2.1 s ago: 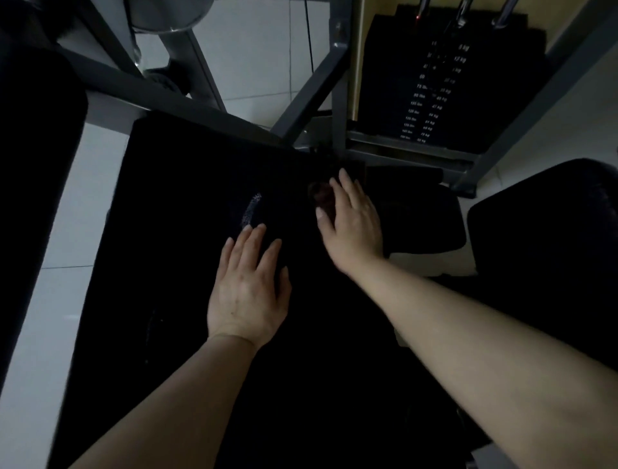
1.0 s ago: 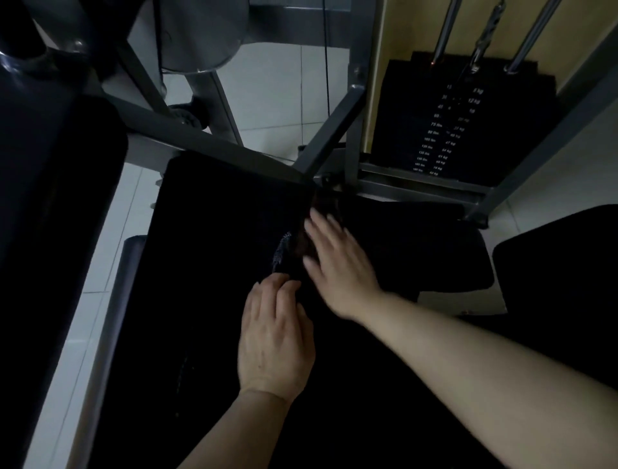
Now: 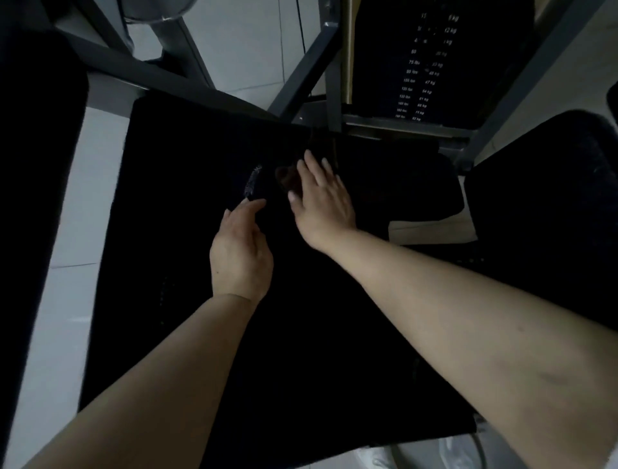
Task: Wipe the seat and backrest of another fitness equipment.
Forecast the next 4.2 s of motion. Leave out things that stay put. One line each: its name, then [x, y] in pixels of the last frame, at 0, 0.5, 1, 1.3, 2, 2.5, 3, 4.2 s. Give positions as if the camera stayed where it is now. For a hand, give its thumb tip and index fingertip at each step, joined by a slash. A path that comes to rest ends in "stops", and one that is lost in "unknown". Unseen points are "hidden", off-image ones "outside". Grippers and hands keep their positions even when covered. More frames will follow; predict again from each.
dark reddish-brown cloth: [302, 177] [299, 217] [332, 329] [330, 172] [364, 195] [337, 213] [330, 361] [432, 386]
left hand: [244, 226]/[257, 200] [247, 285]/[250, 255] [274, 283]/[252, 247] [271, 281]/[252, 246] [272, 281]/[252, 245] [271, 283]/[254, 246] [260, 283]/[251, 248] [298, 324]/[275, 283]
right hand: [293, 190]/[300, 155] [287, 248]/[287, 214] [313, 394]/[313, 342] [319, 183]/[330, 156] [352, 207]/[366, 182] [309, 227]/[325, 193] [296, 423]/[288, 365] [415, 444]/[412, 392]

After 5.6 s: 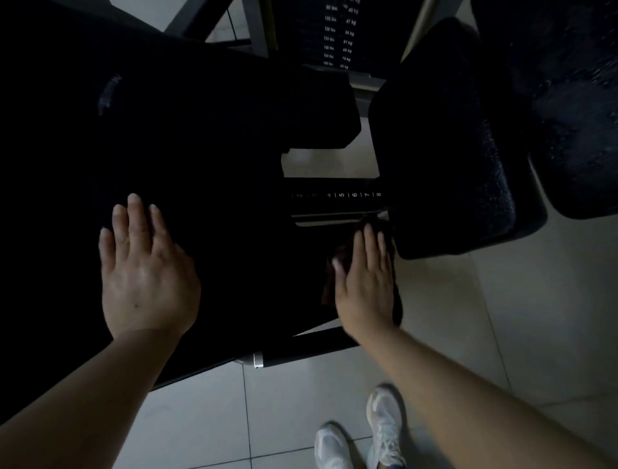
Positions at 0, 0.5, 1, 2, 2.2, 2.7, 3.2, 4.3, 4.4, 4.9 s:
dark reddish-brown cloth: [355, 263] [364, 261] [358, 223] [288, 264] [263, 254] [205, 101] [153, 150] [108, 71] [101, 56] [119, 74]
left hand: [173, 242]/[141, 205] [172, 238]/[141, 202] [173, 244]/[137, 209] [168, 246]/[149, 217] [130, 257]/[126, 229] [126, 268]/[125, 223] [116, 256]/[115, 212] [152, 95]/[131, 57] [139, 72]/[126, 35] [177, 98]/[164, 62]
right hand: [333, 253]/[356, 229] [358, 274]/[368, 250] [355, 212]/[360, 204] [281, 304]/[270, 261] [264, 303]/[242, 260] [200, 141]/[188, 103] [159, 206]/[135, 160] [200, 85]/[213, 70] [195, 73]/[216, 69] [212, 55]/[225, 67]

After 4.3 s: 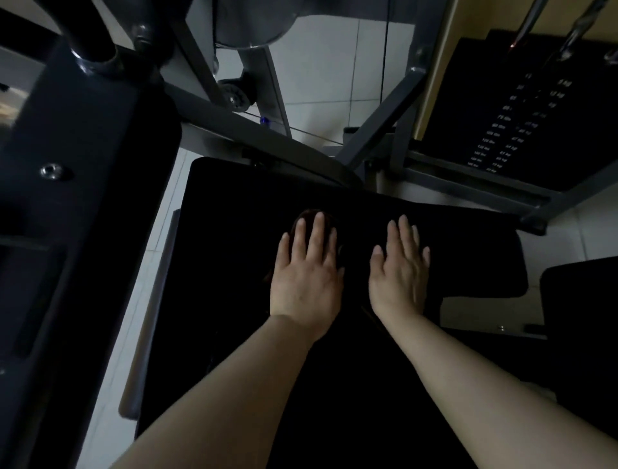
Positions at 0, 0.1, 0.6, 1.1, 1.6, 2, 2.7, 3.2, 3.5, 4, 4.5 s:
dark reddish-brown cloth: [311, 232] [307, 214] [315, 227] [310, 180] [318, 242] [311, 188] [293, 183] [278, 175] [295, 245] [276, 165] [251, 191]
left hand: [343, 260]/[331, 219] [334, 233]/[329, 196] [360, 259]/[353, 218] [335, 202]/[330, 171] [339, 299]/[336, 269] [324, 222]/[339, 183] [335, 194]/[328, 167] [309, 198]/[308, 179] [322, 297]/[319, 276] [301, 173]/[289, 146] [279, 204]/[261, 184]
right hand: [381, 244]/[390, 221] [382, 238]/[392, 219] [410, 238]/[402, 221] [408, 237]/[407, 224] [379, 246]/[389, 221] [386, 245]/[383, 221] [385, 245]/[383, 219] [366, 261]/[382, 236] stops

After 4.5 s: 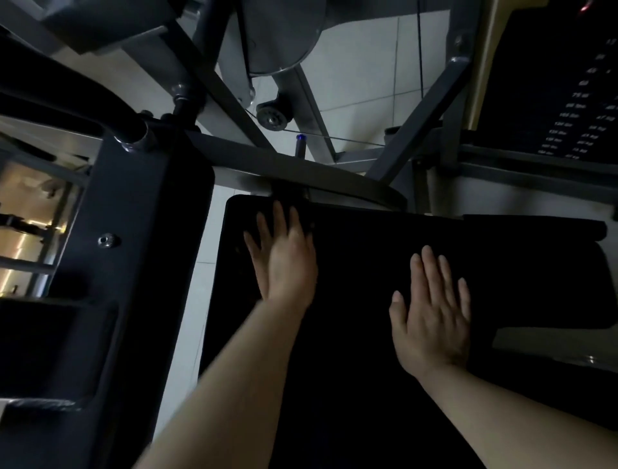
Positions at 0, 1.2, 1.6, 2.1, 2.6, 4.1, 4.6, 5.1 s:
dark reddish-brown cloth: [280, 222] [250, 289] [233, 262] [228, 241] [253, 344] [299, 333] [298, 394] [311, 454]
left hand: [306, 233]/[290, 213] [277, 301]/[265, 280] [259, 266]/[247, 242] [256, 238]/[243, 216] [279, 354]/[271, 324] [320, 347]/[317, 317] [316, 415]/[316, 385] outside/[335, 457]
right hand: [399, 290]/[418, 258] [398, 291]/[418, 258] [398, 291]/[417, 256] [399, 293]/[414, 256] [359, 349]/[376, 309] [370, 375]/[375, 335] [366, 433]/[372, 392] [367, 433]/[373, 392]

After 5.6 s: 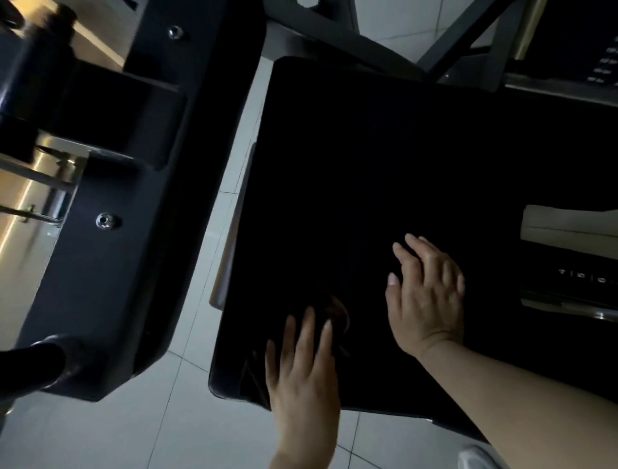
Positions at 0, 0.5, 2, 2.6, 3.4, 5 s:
dark reddish-brown cloth: [304, 334] [273, 302] [276, 381] [289, 364] [315, 332] hidden
left hand: [329, 356]/[326, 320] [293, 309]/[284, 281] [326, 373]/[314, 350] [341, 352]/[324, 327] [351, 340]/[332, 313] unknown
right hand: [395, 271]/[400, 244] [395, 272]/[402, 243] [395, 273]/[400, 242] [405, 271]/[398, 238] [460, 313]/[418, 283] unknown

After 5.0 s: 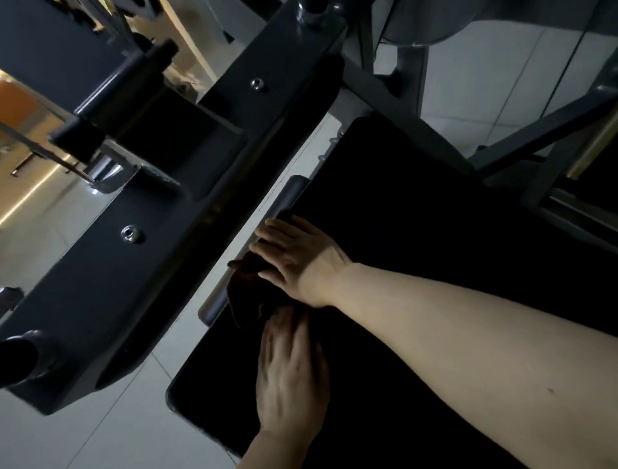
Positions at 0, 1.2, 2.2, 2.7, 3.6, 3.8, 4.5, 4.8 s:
dark reddish-brown cloth: hidden [356, 144] [533, 247] [553, 248] outside [602, 259] outside outside

